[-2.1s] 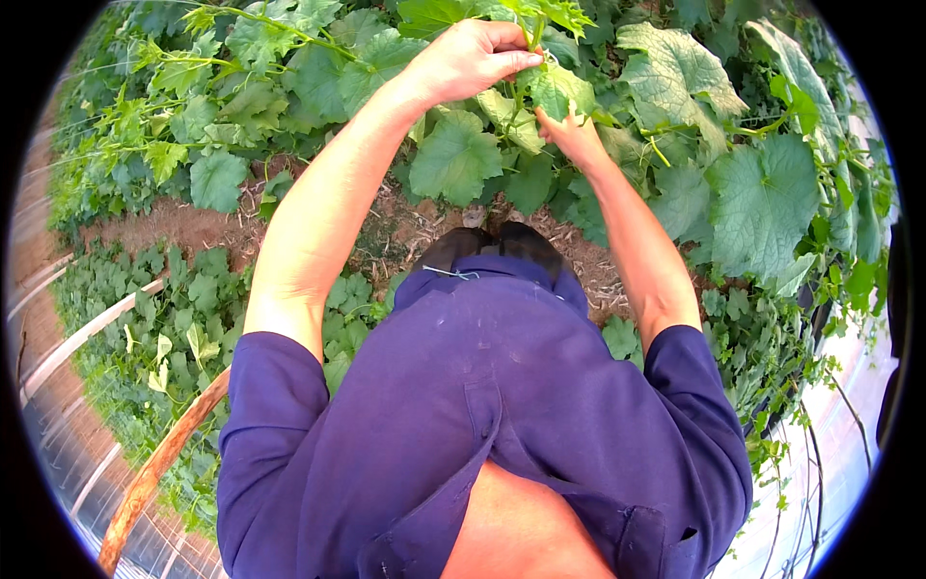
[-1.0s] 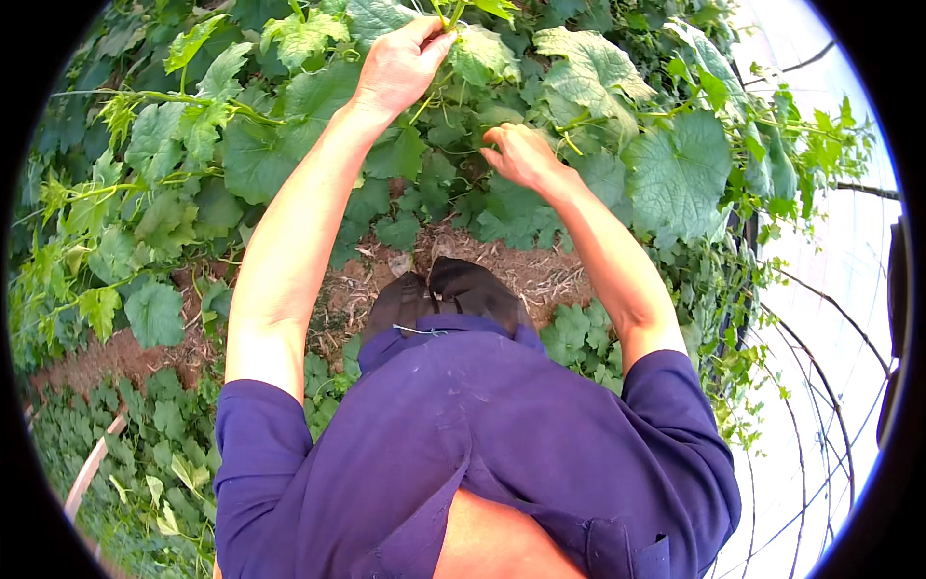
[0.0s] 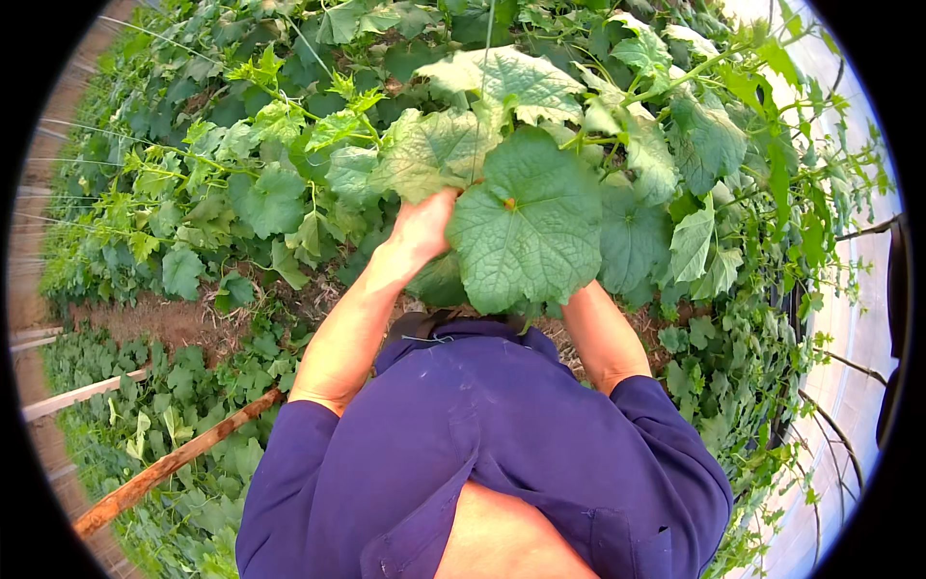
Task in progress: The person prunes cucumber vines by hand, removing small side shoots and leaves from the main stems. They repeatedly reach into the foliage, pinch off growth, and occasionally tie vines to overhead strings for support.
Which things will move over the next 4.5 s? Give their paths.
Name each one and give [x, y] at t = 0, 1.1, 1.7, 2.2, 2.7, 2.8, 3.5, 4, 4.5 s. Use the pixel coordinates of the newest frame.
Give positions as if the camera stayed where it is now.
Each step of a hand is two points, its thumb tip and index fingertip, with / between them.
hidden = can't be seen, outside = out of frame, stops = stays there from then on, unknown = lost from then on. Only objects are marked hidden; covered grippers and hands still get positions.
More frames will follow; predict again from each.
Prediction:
leafy cucumber vine: [514, 166] [682, 99] [564, 71] [532, 112] [510, 142] [488, 147] [505, 120] [511, 119] [544, 137]
left hand: [474, 203]/[470, 184] [675, 110]/[648, 100] [575, 41]/[558, 35] unknown
right hand: [503, 222]/[505, 191] [478, 248]/[475, 218] [483, 199]/[477, 182] [638, 160]/[645, 144] [621, 179]/[623, 169] [612, 182]/[612, 172] [527, 133]/[528, 103] [533, 131]/[540, 120] [553, 152]/[554, 136]

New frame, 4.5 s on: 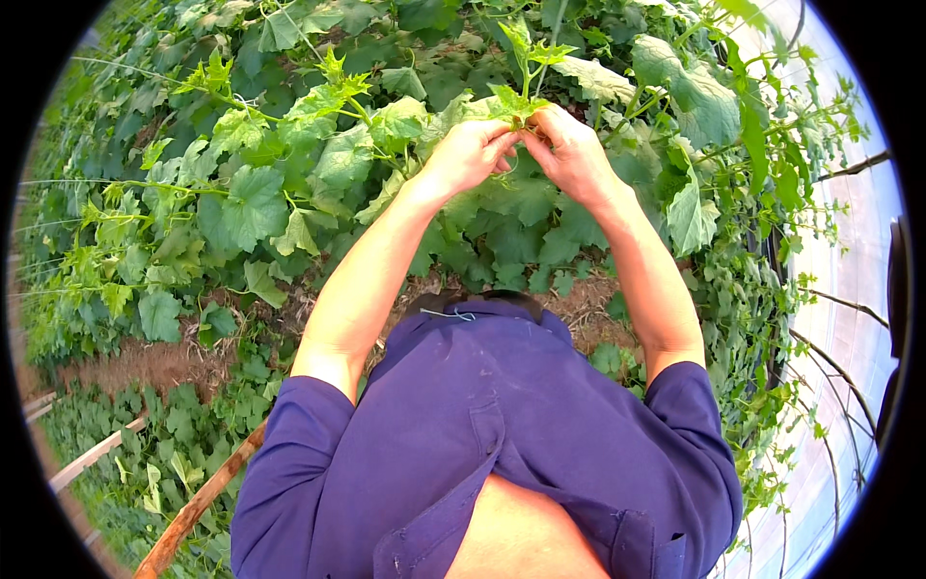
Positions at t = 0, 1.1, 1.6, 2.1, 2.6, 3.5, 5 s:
leafy cucumber vine: [521, 123] [526, 124] [547, 165] [499, 134] [518, 134] [527, 138] [492, 119]
thin support string: [558, 26] [592, 147] [580, 71] [515, 31] [543, 23] [556, 31] [556, 31]
left hand: [517, 137]/[517, 144] [525, 141]/[526, 134] [536, 173]/[544, 161] [481, 140]/[493, 135] [507, 149]/[518, 143] [512, 150]/[513, 144] [487, 120]/[495, 107]
right hand: [527, 135]/[526, 119] [554, 219]/[563, 189] [537, 186]/[533, 180] [524, 165]/[526, 150] [520, 133]/[513, 123] [577, 132]/[576, 116] [490, 135]/[489, 124]

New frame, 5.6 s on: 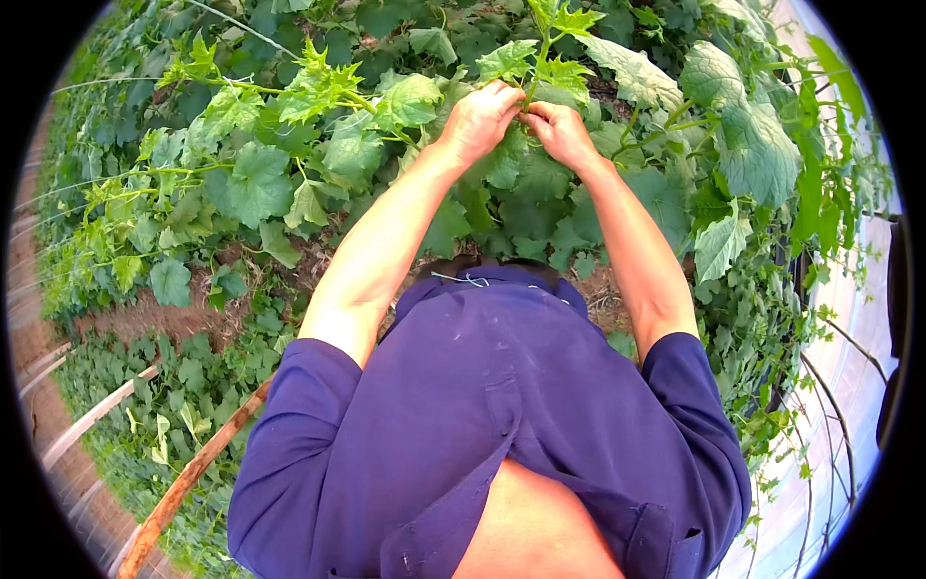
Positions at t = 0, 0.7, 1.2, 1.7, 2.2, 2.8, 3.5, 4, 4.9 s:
leafy cucumber vine: [527, 101] [527, 100] [503, 133] [499, 151] [513, 141] hidden hidden hidden hidden
small leafy side shoot: hidden hidden hidden hidden hidden hidden hidden [464, 227] [439, 221]
left hand: [517, 108]/[520, 94] [490, 256]/[484, 244] [517, 133]/[510, 127] [519, 151]/[510, 144] [519, 139]/[503, 126] [468, 322]/[464, 323] [428, 242]/[427, 242] [435, 236]/[438, 235] [408, 217]/[406, 217]
right hand: [523, 118]/[521, 113] [523, 121]/[526, 117] [506, 146]/[512, 142] [518, 166]/[508, 163] [530, 146]/[525, 148] [446, 238]/[455, 226] [431, 246]/[434, 250] [415, 216]/[407, 215] [411, 208]/[415, 206]

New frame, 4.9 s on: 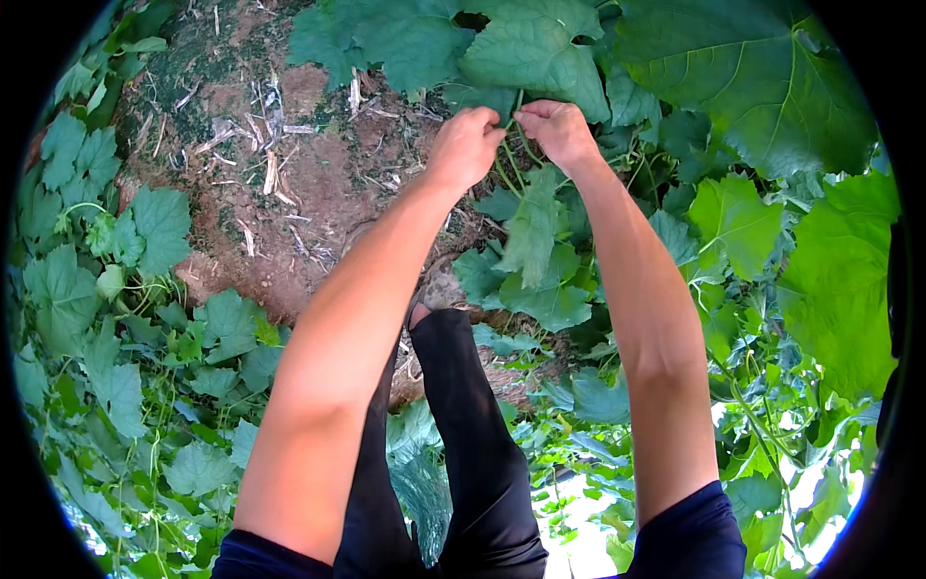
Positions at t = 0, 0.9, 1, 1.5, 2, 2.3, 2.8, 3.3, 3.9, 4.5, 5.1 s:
small leafy side shoot: [532, 224] [499, 217] [523, 228] [556, 265] [436, 526] hidden hidden hidden hidden hidden hidden
long slender cucumber vine: hidden hidden hidden hidden hidden hidden hidden hidden [517, 368] outside [451, 530]
left hand: [503, 129]/[494, 118] [506, 110]/[497, 117] [511, 106]/[503, 124] [577, 319]/[577, 310] [301, 450]/[284, 418] outside outside [435, 544]/[434, 519] [416, 509]/[437, 488] [492, 513]/[489, 488] [510, 392]/[499, 371]
right hand: [517, 115]/[518, 116] [510, 109]/[511, 107] [514, 108]/[511, 105] [545, 155]/[557, 139] [464, 534]/[458, 522] [521, 570]/[516, 556] [619, 550]/[626, 537] [482, 398]/[480, 390] [502, 377]/[503, 372] [490, 578]/[506, 578] [471, 575]/[490, 575]

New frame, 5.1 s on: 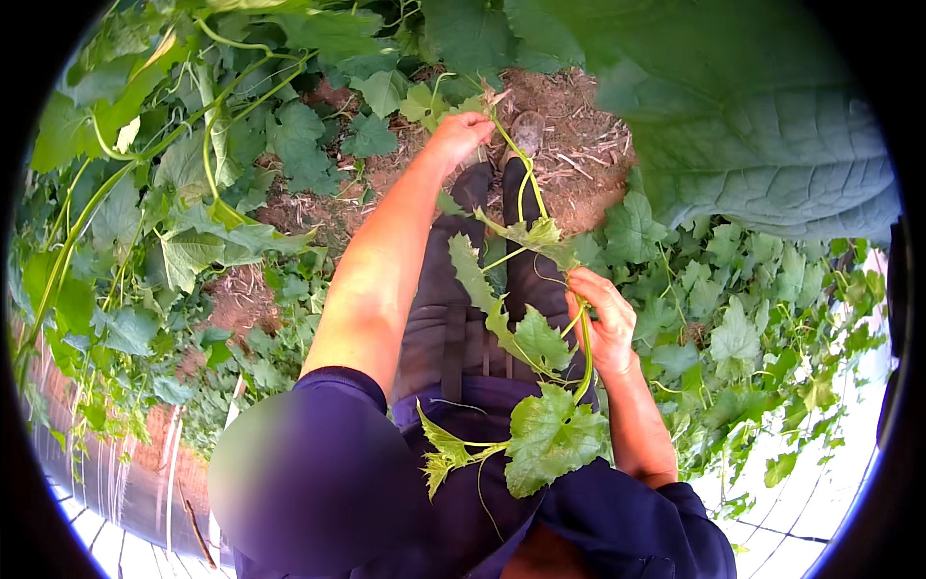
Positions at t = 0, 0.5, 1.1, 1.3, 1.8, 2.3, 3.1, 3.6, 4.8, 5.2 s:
long slender cucumber vine: [553, 253] [527, 242] [506, 243] [483, 243] [492, 200] [498, 204] [470, 205] [449, 204] [420, 201] [407, 202]
left hand: [492, 124]/[490, 122] [474, 125]/[477, 129] [465, 155]/[466, 125] [489, 211]/[497, 176] [483, 253]/[501, 230] [493, 265]/[508, 237] [465, 283]/[475, 255] [453, 289]/[455, 264] [425, 282]/[429, 259] [413, 276]/[420, 254]
right hand: [571, 293]/[576, 282] [541, 308]/[542, 295] [520, 292]/[520, 278] [480, 278]/[474, 260] [470, 89]/[465, 76] [461, 92]/[458, 83] [446, 76]/[455, 75] [455, 48]/[463, 46] [458, 108]/[438, 92] [444, 113]/[427, 101]

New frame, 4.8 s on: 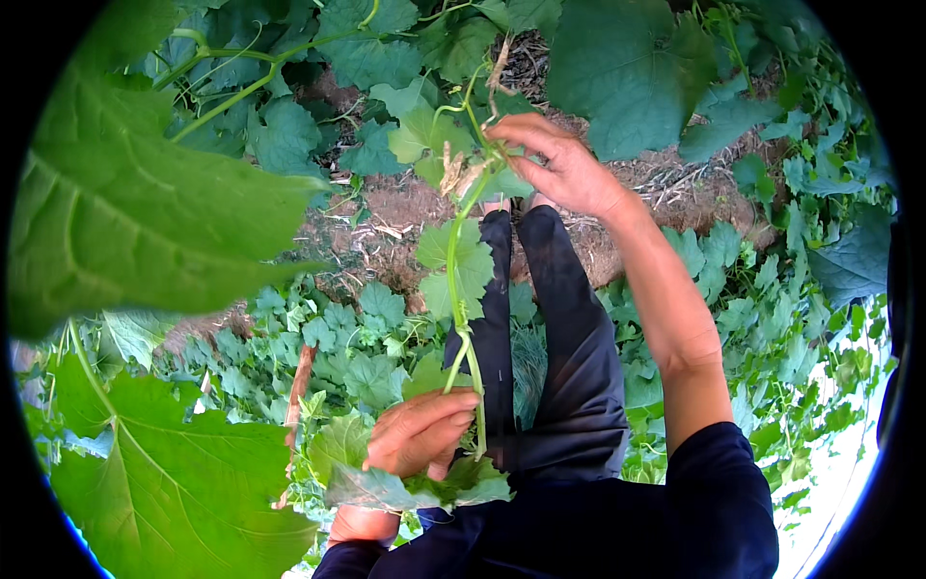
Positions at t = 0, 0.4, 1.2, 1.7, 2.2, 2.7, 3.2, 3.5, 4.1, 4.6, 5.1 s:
long slender cucumber vine: [459, 304] [442, 307] [515, 324] [522, 314] [549, 350] [553, 320] [546, 314] [540, 310] [527, 343] [586, 353] [667, 373]
blotchy withered leaf: [412, 486] [412, 486] [501, 471] [482, 438] [472, 344] hidden hidden hidden hidden hidden hidden
left hand: [463, 430]/[470, 397] [450, 427]/[460, 394] [501, 427]/[510, 377] [502, 408]/[506, 365] [505, 320]/[498, 279] [530, 334]/[529, 303] [539, 338]/[532, 319] [538, 332]/[530, 321] [523, 346]/[530, 321] [585, 357]/[578, 337] [610, 388]/[614, 375]
right hand: [516, 157]/[493, 127] [496, 160]/[478, 140] [537, 327]/[512, 276] [532, 302]/[519, 288] [568, 355]/[571, 350] [576, 317]/[584, 314] [562, 318]/[569, 308] [555, 314]/[561, 304] [582, 372]/[576, 359] [616, 388]/[614, 380] [674, 435]/[675, 386]

